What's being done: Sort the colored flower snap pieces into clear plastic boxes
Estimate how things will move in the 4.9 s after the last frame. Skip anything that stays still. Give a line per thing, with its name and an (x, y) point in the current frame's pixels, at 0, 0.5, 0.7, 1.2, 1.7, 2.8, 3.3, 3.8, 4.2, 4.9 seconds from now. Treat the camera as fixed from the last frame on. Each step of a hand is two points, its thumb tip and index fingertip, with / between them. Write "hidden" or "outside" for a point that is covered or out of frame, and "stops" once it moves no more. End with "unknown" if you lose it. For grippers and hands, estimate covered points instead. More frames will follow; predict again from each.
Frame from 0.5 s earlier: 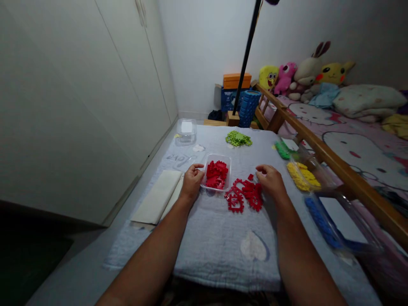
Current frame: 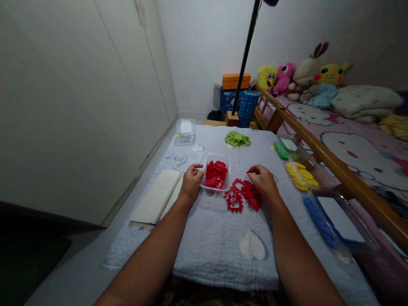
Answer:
right hand: (249, 175)/(248, 173) (233, 165)/(231, 163) (248, 171)/(247, 169) (260, 189)/(257, 187) (260, 188)/(257, 184) (243, 168)/(239, 164) (255, 188)/(248, 183) (247, 182)/(246, 182) (228, 165)/(225, 159) (245, 194)/(241, 192)

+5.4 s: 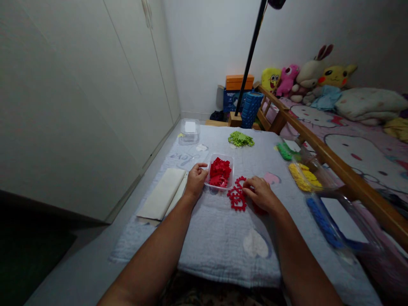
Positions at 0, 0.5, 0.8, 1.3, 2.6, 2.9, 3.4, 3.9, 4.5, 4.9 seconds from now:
small red snap piece: hidden (246, 184) (234, 163) hidden hidden hidden hidden hidden hidden hidden
red snap strip: hidden hidden hidden hidden hidden (251, 180) (247, 172) (223, 163) hidden hidden
red snap strip: hidden hidden hidden (249, 191) (249, 191) (249, 191) (249, 191) (249, 189) (249, 186) (248, 179)
right hand: (244, 189)/(243, 190) (245, 185)/(244, 185) (234, 167)/(231, 164) (253, 171)/(251, 168) (235, 162)/(232, 157) (252, 180)/(249, 179) (249, 177)/(245, 176) (224, 162)/(225, 164) (248, 188)/(246, 186) (247, 180)/(247, 179)

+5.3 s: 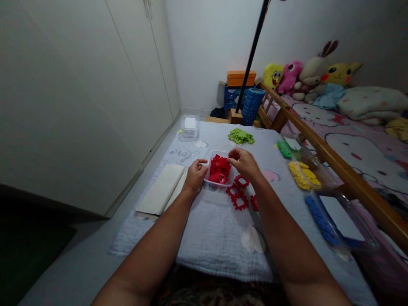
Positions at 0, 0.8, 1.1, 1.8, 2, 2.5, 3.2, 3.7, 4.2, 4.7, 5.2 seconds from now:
red square frame snap piece: (242, 180) (242, 180) (242, 181) (233, 172) (225, 173) hidden hidden hidden hidden hidden hidden
red square frame snap piece: (240, 201) (240, 201) (240, 201) (240, 201) (240, 201) (240, 201) (244, 197) (220, 170) (218, 174) (218, 174) hidden
right hand: (228, 160)/(228, 159) (243, 181)/(243, 178) (240, 185)/(242, 178) (232, 177)/(229, 166) (224, 179)/(220, 171) (242, 177)/(238, 176) (248, 194)/(244, 193) (229, 169)/(228, 169) (228, 175)/(223, 176) (221, 179)/(217, 175) (232, 174)/(229, 171)

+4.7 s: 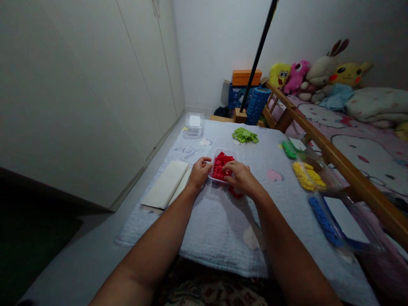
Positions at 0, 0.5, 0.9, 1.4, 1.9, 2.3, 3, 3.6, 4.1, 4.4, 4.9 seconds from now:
red square frame snap piece: (237, 193) (237, 193) (236, 190) (241, 189) (247, 172) (228, 171) hidden hidden hidden hidden hidden
red square lattice snap piece: (260, 202) (260, 202) (260, 202) (260, 202) (260, 202) (260, 202) (260, 198) (231, 165) (223, 169) stops
left hand: (214, 164)/(211, 161) (214, 161)/(211, 162) (215, 161)/(211, 162) (214, 161)/(211, 162) (214, 162)/(212, 162) (214, 161)/(211, 162) (215, 161)/(212, 162) (215, 161)/(212, 163) (213, 159)/(212, 163) (213, 160)/(212, 163) (203, 160)/(205, 163)
right hand: (225, 177)/(220, 173) (236, 172)/(232, 169) (236, 196)/(239, 189) (241, 195)/(241, 184) (245, 179)/(242, 170) (234, 176)/(229, 168) (256, 201)/(256, 191) (235, 171)/(233, 164) (228, 173)/(227, 169) (228, 174)/(225, 171) (223, 174)/(221, 167)

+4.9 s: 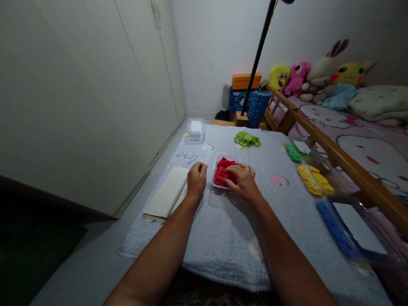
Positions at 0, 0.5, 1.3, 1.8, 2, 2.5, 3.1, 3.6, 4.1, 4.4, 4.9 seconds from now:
left hand: (205, 166)/(207, 169) (202, 172)/(206, 167) (202, 169)/(204, 169) (210, 174)/(212, 174) (218, 180)/(220, 179) (220, 179)/(219, 176) (215, 168)/(214, 166) (215, 170)/(213, 166) (217, 171)/(215, 168) stops
right hand: (225, 180)/(223, 173) (248, 169)/(247, 167) (250, 173)/(247, 170) (249, 172)/(247, 171) (248, 172)/(246, 171) (248, 169)/(246, 168) (238, 174)/(240, 166) stops

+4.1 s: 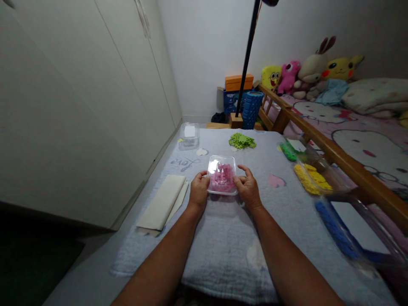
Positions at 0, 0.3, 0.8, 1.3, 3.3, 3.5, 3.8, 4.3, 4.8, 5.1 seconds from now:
clear plastic clamshell box for red pieces: (222, 176) (222, 175) (222, 176) (222, 176) (223, 177) (223, 176) (224, 176) (226, 175) (254, 168) (252, 168)
right hand: (234, 177)/(236, 168) (233, 176)/(235, 168) (233, 178)/(236, 167) (236, 180)/(235, 167) (233, 180)/(236, 172) (232, 179)/(236, 173) (233, 179)/(238, 173) (237, 176)/(242, 171) (268, 169)/(270, 170) (250, 180)/(248, 175)

